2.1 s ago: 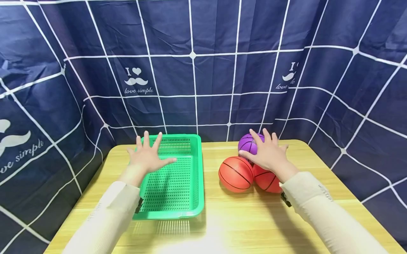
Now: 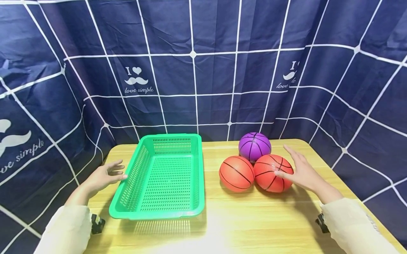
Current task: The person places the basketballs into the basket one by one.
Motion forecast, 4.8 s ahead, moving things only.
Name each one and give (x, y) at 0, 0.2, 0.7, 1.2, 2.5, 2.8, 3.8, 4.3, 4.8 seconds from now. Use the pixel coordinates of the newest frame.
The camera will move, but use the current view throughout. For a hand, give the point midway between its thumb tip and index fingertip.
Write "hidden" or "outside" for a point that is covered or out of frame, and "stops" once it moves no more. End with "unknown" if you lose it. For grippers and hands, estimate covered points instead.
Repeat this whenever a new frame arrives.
orange-red basketball: (273, 174) (273, 174) (274, 173) (275, 174) (264, 146) (249, 141) (199, 144) (183, 142) (168, 141)
right hand: (288, 159) (288, 163) (287, 170) (287, 171) (281, 143) (265, 138) (212, 138) (194, 137) (178, 136)

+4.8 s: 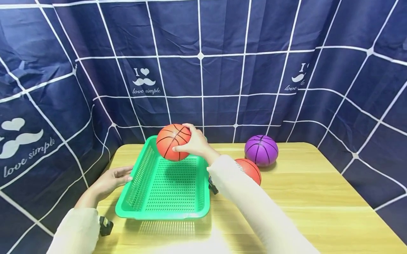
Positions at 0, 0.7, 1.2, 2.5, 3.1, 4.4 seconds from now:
orange-red basketball: (174, 142) (167, 146) (167, 154) (167, 164) stops
right hand: (184, 137) (175, 141) (173, 149) (175, 150) (177, 140) (220, 149)

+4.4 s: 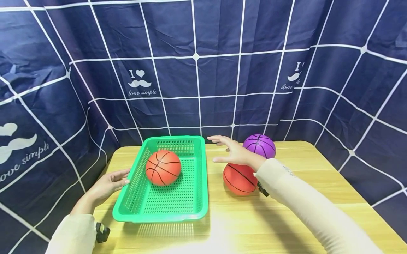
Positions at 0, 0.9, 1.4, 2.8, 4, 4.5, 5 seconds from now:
orange basketball: (240, 178) (240, 178) (241, 177) (225, 153) (168, 177) (158, 188) (154, 191)
right hand: (217, 150) (250, 165) (252, 173) (238, 148) (179, 168) (168, 176) (161, 181)

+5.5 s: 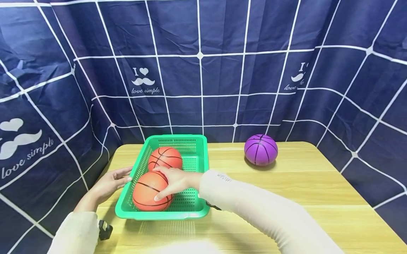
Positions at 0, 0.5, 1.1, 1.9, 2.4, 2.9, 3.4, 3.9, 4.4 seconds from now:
right hand: (158, 184) (158, 186) (168, 169) (217, 131) (246, 128) (264, 133) (270, 142) (270, 146) (268, 141)

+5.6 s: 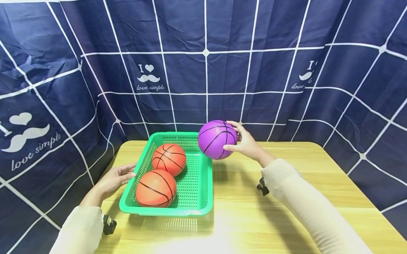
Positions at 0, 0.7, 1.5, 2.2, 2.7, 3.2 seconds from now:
purple basketball: (218, 140) (197, 155) (188, 167) stops
right hand: (231, 134) (209, 147) (196, 160) (198, 161) stops

